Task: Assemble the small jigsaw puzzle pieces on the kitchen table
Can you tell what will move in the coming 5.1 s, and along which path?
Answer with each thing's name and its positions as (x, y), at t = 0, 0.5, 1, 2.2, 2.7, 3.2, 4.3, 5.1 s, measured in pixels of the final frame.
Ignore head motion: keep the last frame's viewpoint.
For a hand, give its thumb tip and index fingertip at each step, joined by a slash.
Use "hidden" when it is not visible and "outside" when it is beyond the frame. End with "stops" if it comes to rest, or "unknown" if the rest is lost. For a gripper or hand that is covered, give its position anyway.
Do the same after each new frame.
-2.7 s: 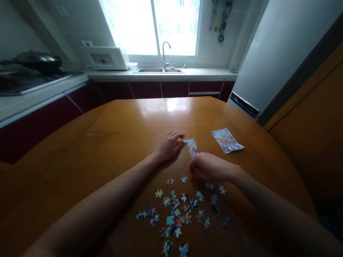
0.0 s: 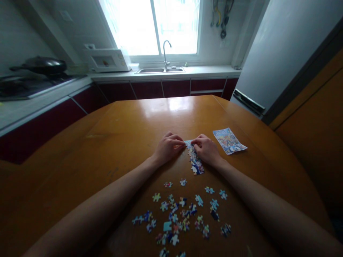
left hand: (185, 145)/(186, 146) (181, 144)/(185, 145) (179, 145)/(187, 146) (175, 145)/(182, 147) (174, 145)/(183, 145) (175, 145)/(183, 144) stops
right hand: (195, 144)/(191, 145) (195, 144)/(191, 145) (197, 142)/(192, 143) (198, 142)/(193, 143) (198, 142)/(193, 143) (197, 142)/(193, 143) (196, 143)/(191, 145) (204, 136)/(199, 135)

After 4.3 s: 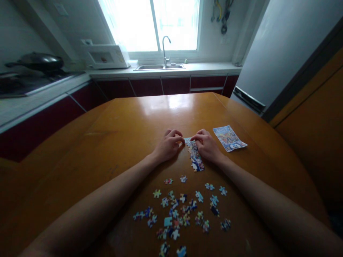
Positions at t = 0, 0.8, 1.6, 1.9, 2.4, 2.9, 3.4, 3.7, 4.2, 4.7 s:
blue patterned jigsaw piece: (214, 200) (214, 200) (213, 205) (201, 145) (187, 141) (186, 142) (185, 144) (186, 145) (183, 144) (186, 146)
left hand: (177, 143)/(185, 145) (177, 142)/(187, 141) (177, 142)/(186, 142) (179, 138)/(184, 138) (185, 143)/(186, 141) (184, 143)/(185, 139) (185, 145)/(185, 145) (185, 146)/(186, 147) (179, 142)/(184, 144) (177, 144)/(185, 146)
right hand: (196, 140)/(191, 143) (204, 133)/(199, 132) (219, 196)/(216, 202) (201, 147)/(200, 145) (187, 142)/(187, 141) (190, 143)/(188, 141) (197, 142)/(192, 142) (194, 143)/(190, 143) (195, 143)/(190, 142) (193, 146)/(186, 148)

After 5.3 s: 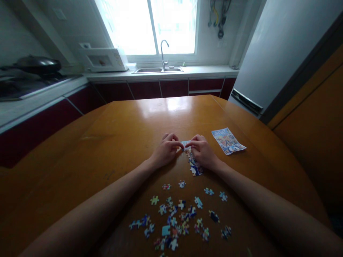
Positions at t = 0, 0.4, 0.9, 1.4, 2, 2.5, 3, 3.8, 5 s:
pink and white jigsaw piece: (167, 186) (167, 186) (167, 186) (167, 186) (167, 186) (167, 186) (167, 186) hidden (192, 140)
left hand: (175, 147)/(184, 150) (174, 147)/(183, 147) (174, 148)/(185, 150) (174, 149)/(186, 150) (175, 147)/(183, 149) (174, 150)/(185, 150) (175, 150)/(185, 151) (175, 146)/(182, 146) (184, 145)/(183, 142)
right hand: (193, 146)/(186, 148) (199, 140)/(193, 139) (198, 141)/(193, 142) (198, 142)/(192, 143) (198, 142)/(192, 144) (197, 143)/(192, 144) (197, 143)/(191, 145) (169, 189)/(165, 189) (192, 141)/(191, 141)

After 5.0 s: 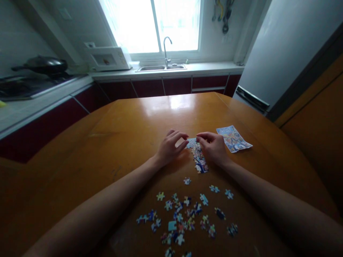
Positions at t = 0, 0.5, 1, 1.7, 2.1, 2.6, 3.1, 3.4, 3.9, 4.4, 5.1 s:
pink and white jigsaw piece: (197, 137) (190, 146) (191, 142) (189, 147) stops
left hand: (189, 142)/(188, 140) (193, 150)/(190, 145) (191, 146)/(189, 144) (190, 148)/(192, 148) (190, 150)/(192, 151) (188, 150)/(191, 150) (182, 144)/(187, 148) (182, 145)/(187, 149) (185, 146)/(189, 151) stops
right hand: (197, 138)/(195, 138) (193, 142)/(193, 144) (193, 142)/(192, 142) (201, 137)/(197, 135) (200, 140)/(196, 139) (201, 140)/(195, 141) (201, 144)/(193, 145) (200, 145)/(192, 148) (197, 148)/(190, 151) stops

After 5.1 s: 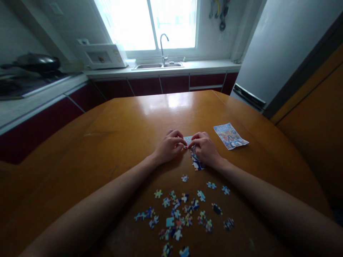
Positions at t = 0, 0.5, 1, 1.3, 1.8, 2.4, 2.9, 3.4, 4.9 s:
multicolored jigsaw piece: (188, 220) (188, 220) (188, 220) (188, 220) (188, 220) (188, 220) (188, 220) hidden (192, 139)
left hand: (182, 145)/(187, 148) (183, 146)/(187, 150) (181, 144)/(186, 148) (179, 144)/(185, 149) (180, 144)/(187, 149) (183, 143)/(185, 147) (181, 144)/(186, 147) (180, 144)/(186, 147) (183, 141)/(185, 140)
right hand: (195, 145)/(188, 149) (194, 144)/(188, 148) (194, 144)/(188, 149) (195, 144)/(189, 149) (194, 145)/(189, 149) (189, 151)/(183, 152) (179, 210)/(184, 207) (183, 217)/(186, 217) (193, 142)/(194, 141)

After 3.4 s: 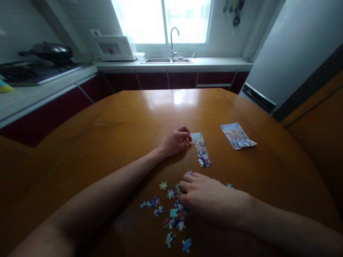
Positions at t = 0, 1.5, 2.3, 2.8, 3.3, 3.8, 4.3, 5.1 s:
multicolored jigsaw piece: hidden (199, 135) (196, 139) (195, 137) (195, 138) stops
left hand: (187, 139)/(191, 143) (189, 136)/(192, 136) (194, 142)/(195, 139) (193, 141)/(193, 138) (193, 141)/(193, 138) (194, 142)/(194, 137) (195, 143)/(195, 138) (195, 144)/(195, 141)
right hand: (187, 209)/(189, 209) (200, 138)/(201, 137) (198, 141)/(198, 140) (197, 140)/(197, 138) (197, 141)/(197, 139) (197, 141)/(197, 139) stops

